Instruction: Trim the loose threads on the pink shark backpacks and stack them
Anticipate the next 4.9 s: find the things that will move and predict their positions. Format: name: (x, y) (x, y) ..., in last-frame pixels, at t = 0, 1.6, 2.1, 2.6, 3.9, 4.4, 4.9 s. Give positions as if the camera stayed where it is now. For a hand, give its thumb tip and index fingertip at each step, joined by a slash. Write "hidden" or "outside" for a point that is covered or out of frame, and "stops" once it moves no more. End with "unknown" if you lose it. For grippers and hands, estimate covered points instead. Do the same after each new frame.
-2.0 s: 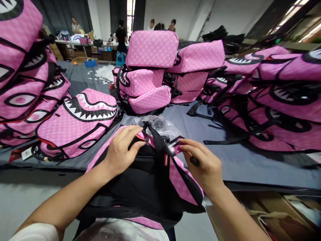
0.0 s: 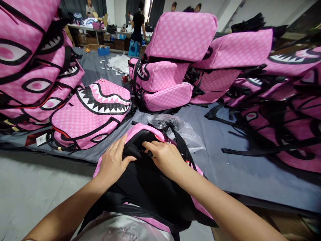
pink shark backpack: (150, 179) hidden (289, 177) (241, 132) stops
pink shark backpack: (90, 116) (90, 116) (90, 116) (90, 116) (97, 113) (115, 131) (126, 160)
green marker pen: (149, 153) hidden outside (297, 175) hidden hidden hidden

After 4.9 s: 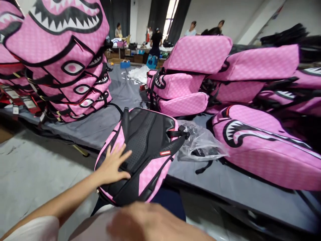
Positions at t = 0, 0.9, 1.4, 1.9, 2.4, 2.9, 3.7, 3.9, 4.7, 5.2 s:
pink shark backpack: (139, 155) (151, 158) (152, 155) (151, 154) (150, 155) (145, 156) (138, 153) (138, 153) (146, 150) (146, 148)
green marker pen: hidden (180, 188) (180, 185) (178, 183) (180, 189) (188, 192) (177, 187) (175, 186) (192, 164) (185, 161)
left hand: (126, 172)/(128, 151) (149, 114)/(149, 112) (137, 112)/(137, 113) (109, 143)/(105, 141) (147, 143)/(148, 139) (178, 152)/(170, 142) (155, 133)/(152, 125) (162, 151)/(159, 141) (165, 157)/(168, 152) (166, 155)/(167, 152)
right hand: outside/(116, 226) (160, 176)/(154, 167) (161, 175)/(154, 166) (158, 174)/(153, 167) (156, 177)/(153, 172) (163, 179)/(160, 178) (163, 186)/(158, 171) (166, 178)/(162, 173) (183, 156)/(183, 159) (176, 154)/(178, 157)

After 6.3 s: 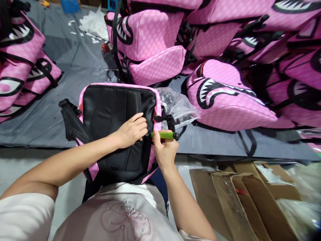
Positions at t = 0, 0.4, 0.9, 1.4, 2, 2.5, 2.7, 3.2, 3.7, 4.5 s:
pink shark backpack: (119, 133) (118, 132) (120, 132) (121, 132) (127, 121) (115, 137) (108, 144) (121, 163) (119, 164) (125, 157)
green marker pen: (165, 135) (161, 133) (161, 136) (164, 134) (169, 137) (155, 147) (154, 163) (153, 165) (130, 139) (134, 153)
left hand: (146, 136)/(143, 133) (146, 136)/(143, 132) (146, 135)/(142, 132) (146, 135)/(143, 132) (147, 129)/(146, 130) (134, 134)/(135, 124) (134, 135)/(130, 124) (122, 138)/(119, 124) (122, 123)/(133, 91) (120, 129)/(140, 105)
right hand: (153, 130)/(154, 134) (152, 130)/(153, 134) (152, 131)/(154, 134) (152, 131)/(155, 134) (157, 132)/(158, 133) (143, 141)/(144, 143) (144, 154)/(149, 143) (147, 154)/(142, 148) (125, 133)/(121, 125) (128, 149)/(127, 143)

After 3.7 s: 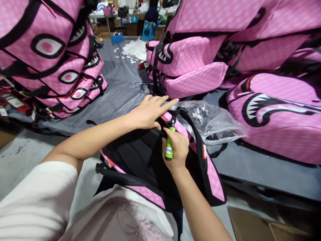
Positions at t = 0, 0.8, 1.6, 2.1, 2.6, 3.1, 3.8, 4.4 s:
pink shark backpack: (155, 164) (158, 161) (155, 158) (156, 158) (156, 156) (157, 155) (156, 155) (154, 154)
green marker pen: (170, 142) (171, 157) (171, 127) (172, 129) (177, 138) (172, 138) (167, 138) (168, 138)
left hand: (160, 128)/(176, 100) (155, 134)/(179, 114) (158, 130)/(170, 111) (159, 133)/(171, 112) (160, 132)/(171, 112) (160, 126)/(169, 112) stops
right hand: (163, 137)/(164, 128) (165, 152)/(166, 146) (162, 135)/(168, 121) (163, 134)/(169, 120) (173, 138)/(174, 136) (168, 139)/(164, 137) (169, 138)/(160, 137) (168, 139)/(161, 136)

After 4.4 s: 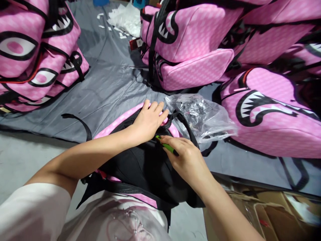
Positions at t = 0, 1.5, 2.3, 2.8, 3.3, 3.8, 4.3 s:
pink shark backpack: (148, 161) (148, 160) (157, 170) (159, 171) (157, 168) (155, 169) (152, 163)
green marker pen: (167, 145) (167, 146) (158, 144) (157, 141) (156, 141) (155, 139) (153, 138)
left hand: (157, 125)/(167, 110) (156, 125)/(167, 110) (138, 133)/(160, 99) (137, 125)/(160, 99) (136, 123)/(158, 99) (136, 122)/(156, 100) (136, 121)/(155, 100)
right hand: (166, 146)/(158, 142) (167, 148)/(159, 142) (158, 145)/(152, 137) (154, 142)/(150, 134) (154, 142)/(149, 135) (151, 139)/(148, 133) (151, 139)/(147, 133)

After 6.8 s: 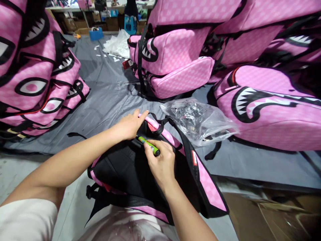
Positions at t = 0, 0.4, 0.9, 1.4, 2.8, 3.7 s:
pink shark backpack: (153, 169) (152, 170) (152, 170) (146, 170) (145, 175) (143, 179)
green marker pen: (149, 146) (150, 146) (149, 145) (179, 152) (260, 157) hidden
left hand: (132, 132)/(147, 112) (132, 132)/(147, 112) (132, 132)/(147, 112) (133, 132)/(146, 111) (132, 133)/(147, 112) (126, 147)/(128, 135)
right hand: (147, 143)/(146, 142) (147, 143)/(146, 142) (147, 143)/(145, 141) (176, 148)/(175, 147) (242, 143)/(236, 146) (145, 144)/(142, 147)

